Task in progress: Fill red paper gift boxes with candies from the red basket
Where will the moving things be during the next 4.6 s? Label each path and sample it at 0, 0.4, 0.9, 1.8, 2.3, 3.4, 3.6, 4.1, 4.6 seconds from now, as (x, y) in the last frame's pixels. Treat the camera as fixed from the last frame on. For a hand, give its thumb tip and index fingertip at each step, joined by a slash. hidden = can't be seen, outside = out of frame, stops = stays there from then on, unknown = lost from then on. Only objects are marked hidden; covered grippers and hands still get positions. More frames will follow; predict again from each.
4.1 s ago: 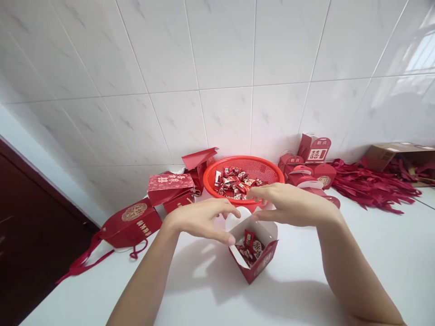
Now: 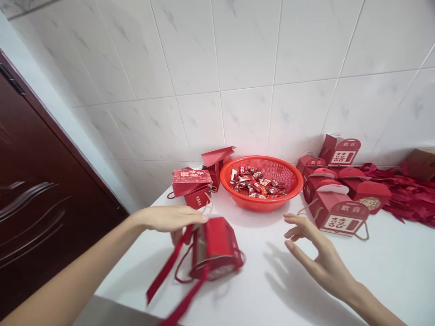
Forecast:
red gift box with cord handles and ribbon: (203, 245) (262, 259) (266, 261) (273, 259) (271, 259) (269, 234) stops
handful of red wrapped candies: hidden hidden hidden hidden hidden hidden hidden (260, 168) (262, 178)
right hand: (290, 238)/(285, 219) (291, 246)/(282, 224) (284, 269)/(269, 245) (289, 242)/(275, 225) (303, 250)/(278, 221) (298, 228)/(290, 207) (296, 233)/(293, 207) (290, 240)/(292, 209) (285, 253)/(282, 223)

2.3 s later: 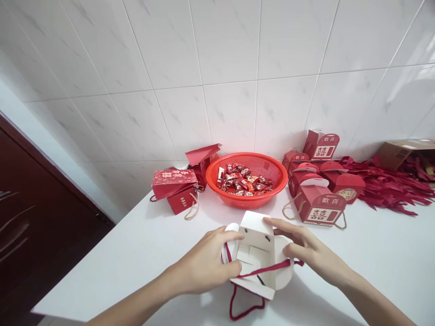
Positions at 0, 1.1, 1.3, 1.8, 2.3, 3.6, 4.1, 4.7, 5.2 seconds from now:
red gift box with cord handles and ribbon: (256, 259) (254, 233) (254, 232) (253, 231) (253, 231) (252, 236) (253, 230) stops
handful of red wrapped candies: hidden hidden hidden (246, 166) (248, 176) (254, 231) stops
left hand: (236, 265)/(245, 237) (239, 188)/(254, 176) (238, 189)/(257, 179) (248, 171)/(245, 171) (252, 185)/(251, 182) (257, 211)/(263, 207) (248, 201)/(256, 196) (252, 177)/(252, 177) (254, 174)/(253, 175)
right hand: (286, 246)/(263, 219) (281, 225)/(274, 203) (280, 230)/(277, 204) (274, 237)/(276, 206) (269, 250)/(265, 221) (271, 244)/(266, 237) (271, 246)/(267, 238) (271, 247)/(267, 237) (268, 250)/(264, 239)

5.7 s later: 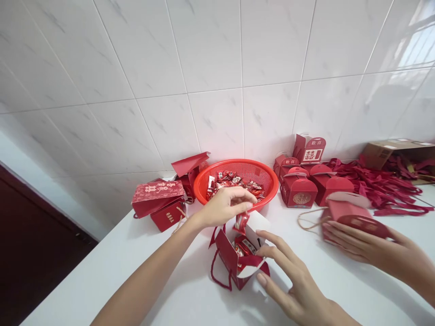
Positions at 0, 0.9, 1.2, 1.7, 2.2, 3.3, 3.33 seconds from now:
red gift box with cord handles and ribbon: (242, 254) (238, 257) (236, 257) (236, 258) (232, 258) (243, 248) (245, 248)
left hand: (253, 204)/(256, 205) (236, 240)/(230, 259) (240, 244)/(219, 255) (239, 257)/(241, 260) (216, 271)/(233, 242) (244, 271)/(247, 255) (247, 269)/(250, 253)
right hand: (292, 249)/(279, 240) (263, 266)/(253, 266) (265, 264)/(255, 264) (267, 265)/(254, 265) (267, 266)/(250, 267) (260, 275)/(253, 256) (260, 271)/(255, 254)

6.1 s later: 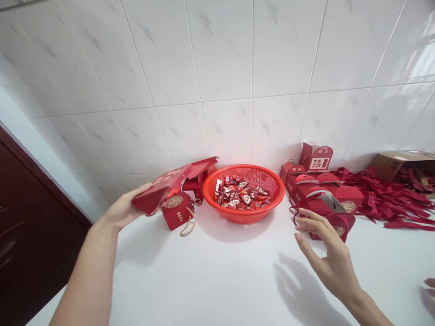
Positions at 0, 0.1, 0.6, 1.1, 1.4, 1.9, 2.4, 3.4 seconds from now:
red floral-patterned gift box: (160, 189) (159, 200) (269, 265) (270, 241) (266, 242) (263, 244) (262, 237) (269, 258)
left hand: (158, 180)/(166, 190) (170, 188)/(179, 204) (259, 236)/(268, 264) (269, 244)/(268, 222) (273, 230)/(272, 242) (265, 249)/(259, 257) (257, 241)/(253, 248) (262, 247)/(274, 234)
right hand: (299, 233)/(296, 226) (294, 238)/(293, 225) (297, 244)/(287, 243) (294, 234)/(287, 239) (285, 242)/(280, 252) (283, 248)/(279, 254) (289, 251)/(285, 237) (288, 253)/(278, 240)

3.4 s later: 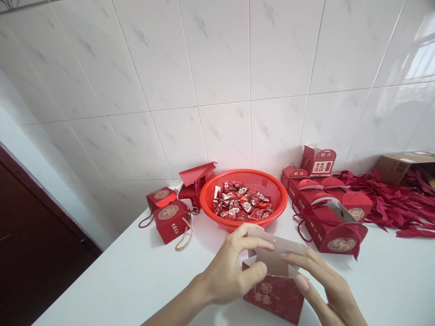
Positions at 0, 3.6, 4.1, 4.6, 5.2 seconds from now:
red floral-patterned gift box: (274, 283) hidden (284, 273) (285, 274) (286, 278)
handful of red wrapped candies: hidden (238, 197) (245, 177) (292, 258) (285, 253)
left hand: (266, 270)/(279, 254) (241, 199)/(238, 200) (252, 182)/(245, 184) (289, 235)/(293, 233) (292, 245)/(304, 238)

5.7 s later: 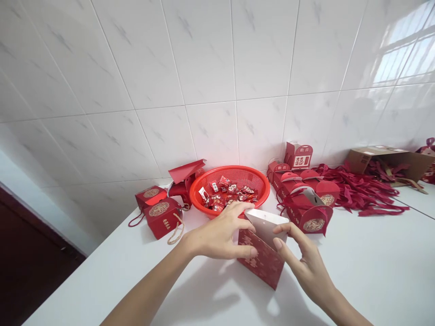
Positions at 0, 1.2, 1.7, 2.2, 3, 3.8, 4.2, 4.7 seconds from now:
red floral-patterned gift box: (262, 250) (374, 212) (356, 207) (341, 208) stops
plain red gift box with oval window: (186, 177) (186, 177) (186, 177) (186, 177) (191, 157) (259, 238) (259, 235) (260, 239)
left hand: (257, 256)/(257, 242) (259, 241)/(261, 240) unknown
right hand: (276, 236)/(272, 236) (421, 195)/(427, 200) (384, 198)/(390, 206) (360, 198)/(371, 191) (302, 216)/(302, 209) (289, 234)/(281, 215) (282, 230)/(277, 210) (288, 232)/(279, 225)

